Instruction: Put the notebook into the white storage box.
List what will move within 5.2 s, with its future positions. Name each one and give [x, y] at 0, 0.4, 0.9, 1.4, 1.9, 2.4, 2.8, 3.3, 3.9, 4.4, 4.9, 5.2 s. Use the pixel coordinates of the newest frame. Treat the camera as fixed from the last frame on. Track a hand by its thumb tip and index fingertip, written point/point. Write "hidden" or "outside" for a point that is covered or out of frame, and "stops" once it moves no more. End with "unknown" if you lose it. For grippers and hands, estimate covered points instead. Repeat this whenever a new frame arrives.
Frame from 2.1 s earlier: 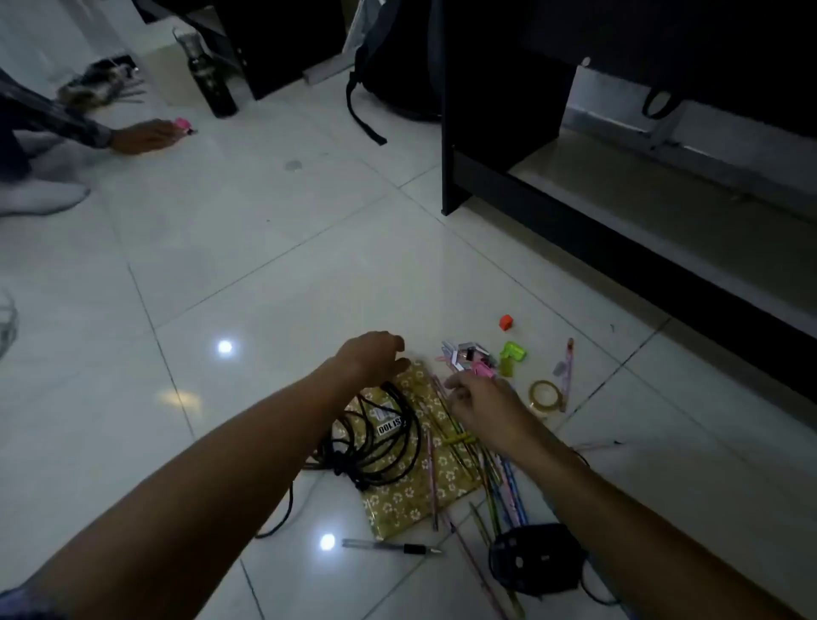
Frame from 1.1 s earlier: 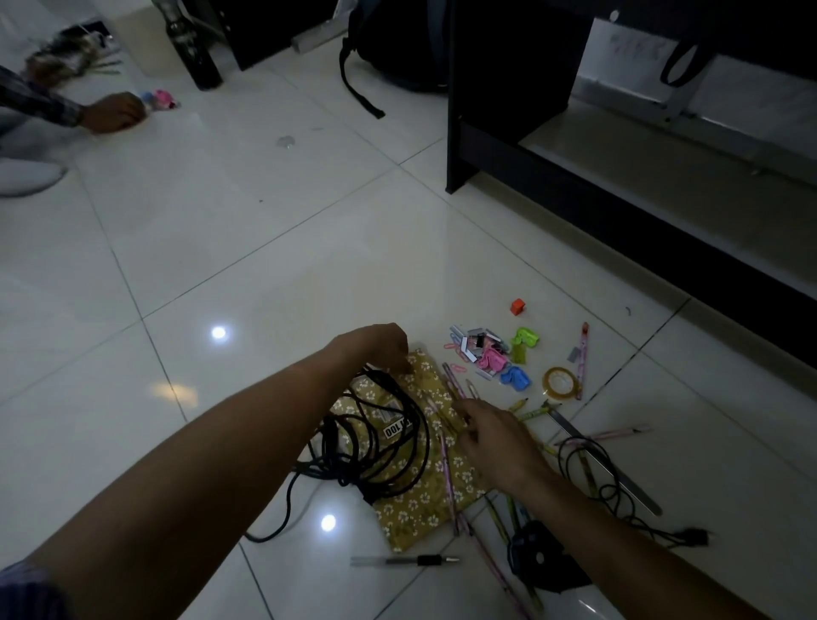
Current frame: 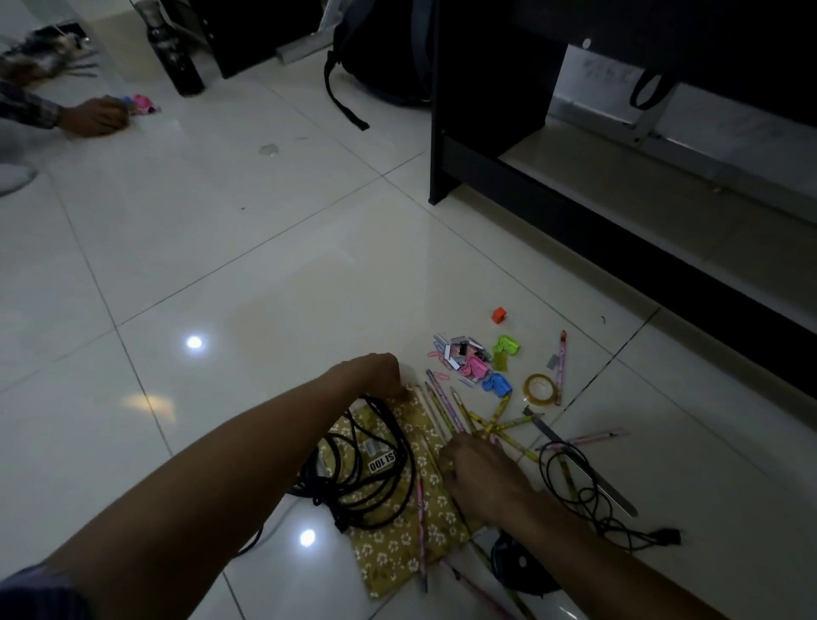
yellow floral notebook: [389, 490] [397, 489] [462, 425] outside hidden hidden hidden outside outside outside outside outside
left hand: [405, 390]/[394, 380] [406, 396]/[401, 381] [497, 346]/[488, 346] [670, 312]/[640, 316] outside outside outside outside outside outside outside outside
right hand: [448, 458]/[447, 459] [451, 446]/[445, 439] [490, 445]/[480, 410] outside unknown

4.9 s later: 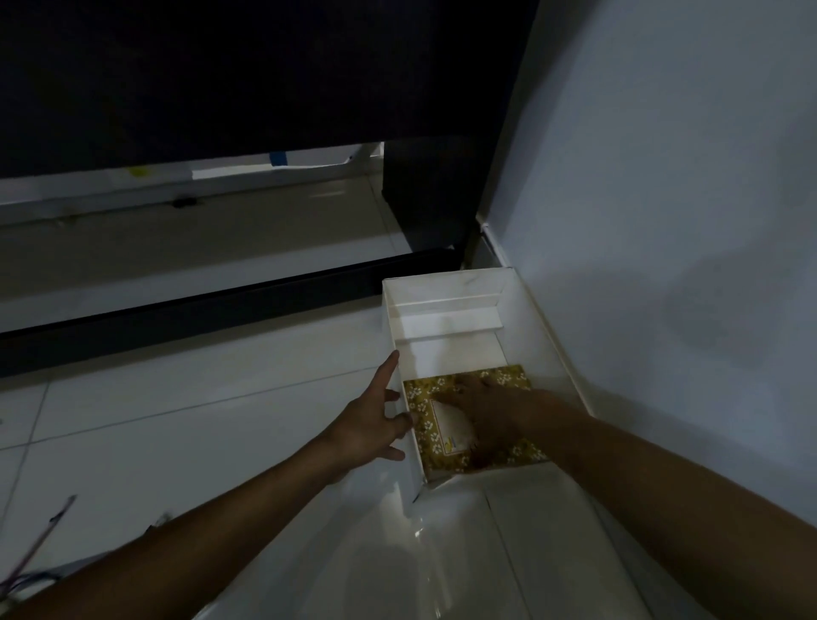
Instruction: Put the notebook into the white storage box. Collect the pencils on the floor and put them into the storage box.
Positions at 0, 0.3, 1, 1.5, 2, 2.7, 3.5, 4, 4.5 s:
yellow floral notebook: [477, 422] [473, 422] [452, 421] [452, 421] hidden hidden hidden hidden hidden
left hand: [420, 415]/[398, 349] [421, 417]/[400, 349] [332, 379]/[334, 343] [23, 477]/[49, 460] outside outside outside outside outside
right hand: [471, 461]/[437, 387] [467, 468]/[427, 387] [397, 342]/[413, 349] [107, 496]/[128, 496] outside/[5, 599] outside outside outside outside

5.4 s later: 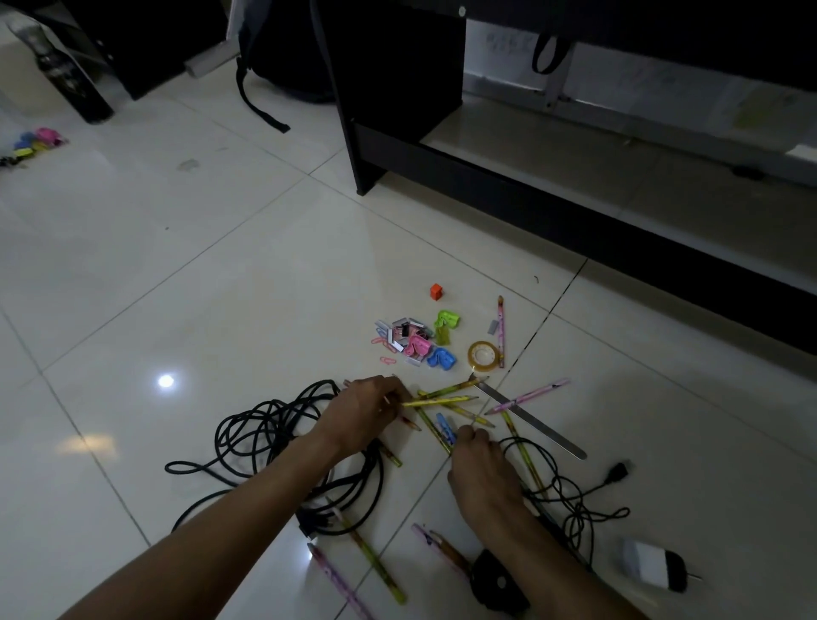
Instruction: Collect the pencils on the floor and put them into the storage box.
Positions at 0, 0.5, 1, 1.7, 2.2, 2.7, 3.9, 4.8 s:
bunch of colorful pencils: [452, 445] [501, 452] [515, 440] [565, 442] [578, 443] [629, 463] [622, 470] [626, 442]
yellow pencil: [434, 401] [467, 383] [523, 413] [561, 436] [572, 448] [622, 473] hidden hidden
pink patterned pencil: [525, 398] [525, 398] [525, 398] [525, 398] [525, 398] [525, 398] [545, 389] [617, 438]
yellow patterned pencil: [462, 413] [462, 413] [462, 413] [462, 413] [462, 413] [462, 413] [524, 392] [635, 436]
left hand: [395, 407]/[405, 402] [431, 400]/[439, 399] [485, 446]/[492, 446] [544, 516]/[538, 440] [574, 503]/[584, 418] [568, 474]/[574, 428] [557, 400]/[563, 401] [600, 459]/[608, 452]
right hand: [458, 449]/[459, 432] [482, 428]/[474, 422] [526, 397]/[508, 392] [559, 399]/[557, 408] [565, 403]/[564, 410] [611, 422]/[618, 440] [623, 438]/[600, 424] [609, 413]/[585, 409]

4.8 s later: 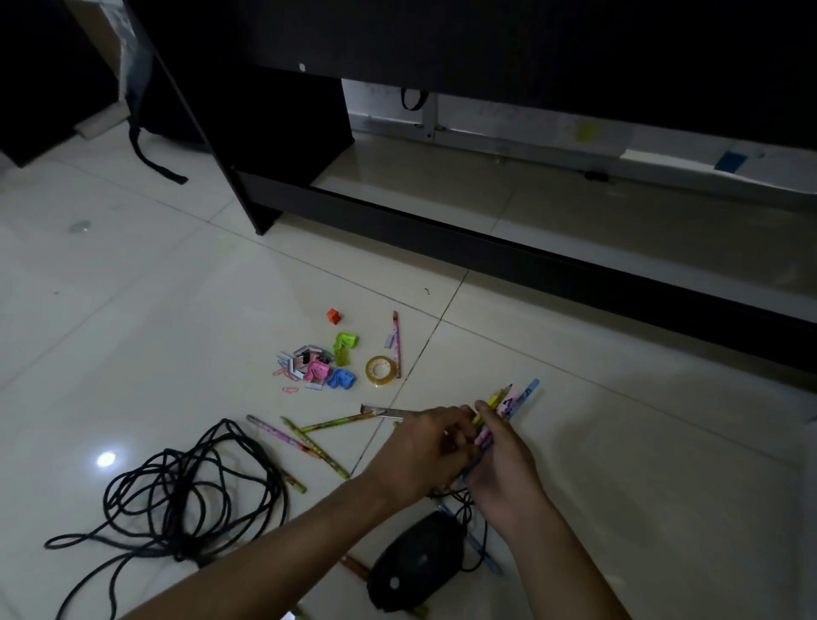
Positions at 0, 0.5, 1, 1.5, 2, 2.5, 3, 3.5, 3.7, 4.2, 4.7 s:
bunch of colorful pencils: [493, 424] [487, 459] [468, 456] [455, 451] [466, 462] [461, 467] [464, 466] [451, 468] [403, 456] [322, 448] [238, 432]
pink patterned pencil: [493, 423] [492, 459] hidden hidden hidden hidden hidden hidden hidden hidden hidden
yellow patterned pencil: [483, 417] [477, 459] hidden hidden hidden hidden hidden hidden hidden hidden hidden
green patterned pencil: [340, 421] [325, 425] [383, 410] [331, 424] [342, 420] [357, 413] [451, 454] [437, 467] hidden hidden hidden
left hand: [466, 445]/[473, 437] [390, 438]/[405, 429] [368, 415]/[376, 405] [424, 460]/[426, 450] [347, 423]/[348, 398] [354, 420]/[355, 413] [450, 462]/[449, 453] [408, 431]/[416, 436] [395, 419]/[426, 437] [322, 418]/[351, 412] [237, 387]/[232, 403]
right hand: [473, 401]/[458, 402] [478, 428]/[474, 425] [454, 420]/[453, 430] [459, 411]/[433, 411] [456, 424]/[450, 424] [449, 431]/[441, 438] [459, 424]/[442, 421] [438, 435]/[434, 432] [391, 442]/[387, 425] [310, 466]/[324, 407] [295, 381]/[283, 377]

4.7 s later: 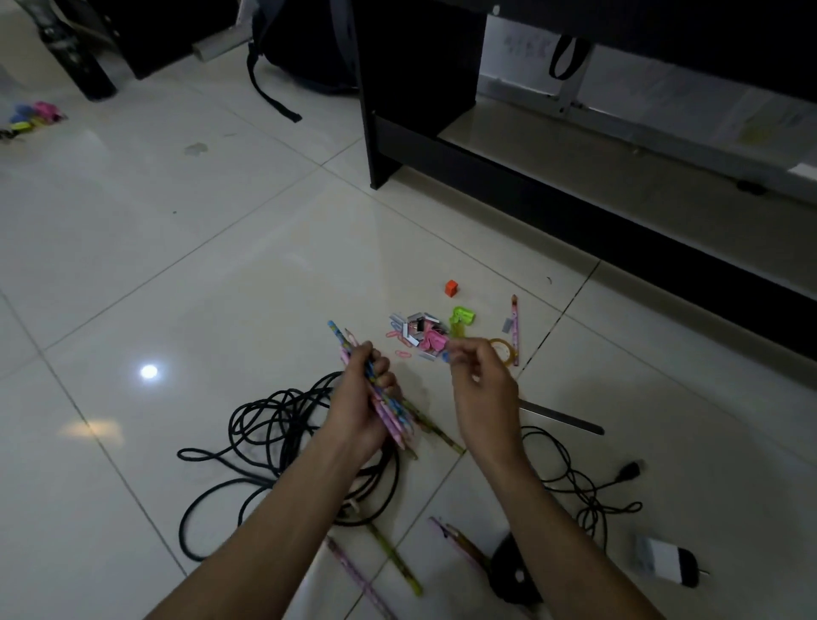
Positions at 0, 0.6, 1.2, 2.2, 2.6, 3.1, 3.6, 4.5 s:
bunch of colorful pencils: [377, 390] [340, 383] [315, 389] [351, 390] [384, 391] [542, 342] outside outside
small bunch of green and pink pencils: [428, 426] [412, 390] [396, 391] [401, 431] [453, 428] [630, 386] outside outside
left hand: [376, 344]/[377, 360] [349, 340]/[346, 352] [325, 346]/[321, 360] [363, 350]/[360, 363] [399, 349]/[399, 361] [581, 287]/[591, 302] outside outside
right hand: [451, 353]/[440, 346] [422, 397]/[428, 398] [403, 393]/[408, 388] [403, 443]/[412, 437] [459, 445]/[463, 468] [615, 380]/[605, 399] outside outside

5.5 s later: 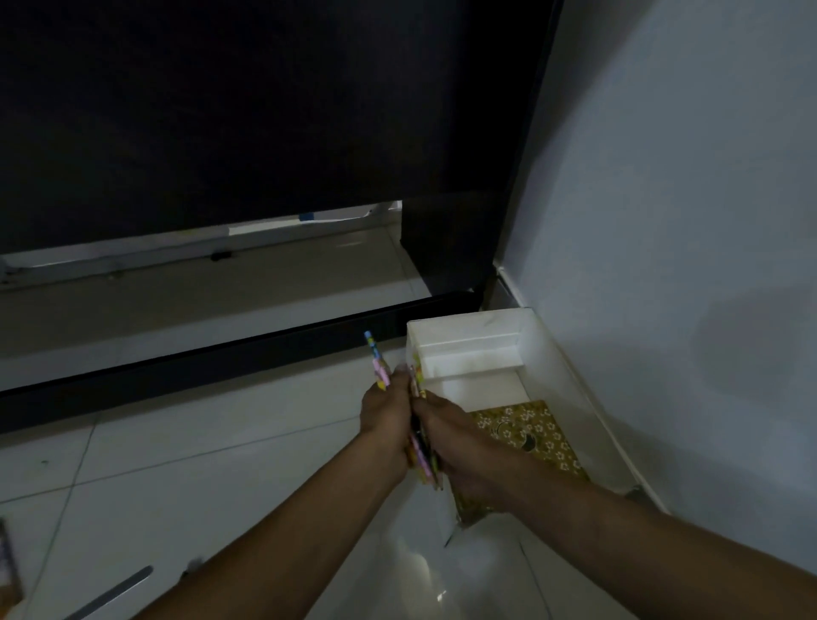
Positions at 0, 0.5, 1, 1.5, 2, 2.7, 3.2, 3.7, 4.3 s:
bunch of colorful pencils: [406, 415] [429, 398] [468, 396] [483, 387] [473, 385] [481, 385] [478, 387] [475, 389] [467, 391]
left hand: [401, 364]/[410, 382] [419, 331]/[402, 347] [447, 329]/[454, 343] [448, 351]/[431, 335] [442, 412]/[424, 366] stops
right hand: [406, 393]/[383, 399] [423, 365]/[392, 378] [452, 375]/[432, 376] [467, 369]/[458, 379] [470, 377]/[462, 370] [487, 364]/[485, 366] unknown

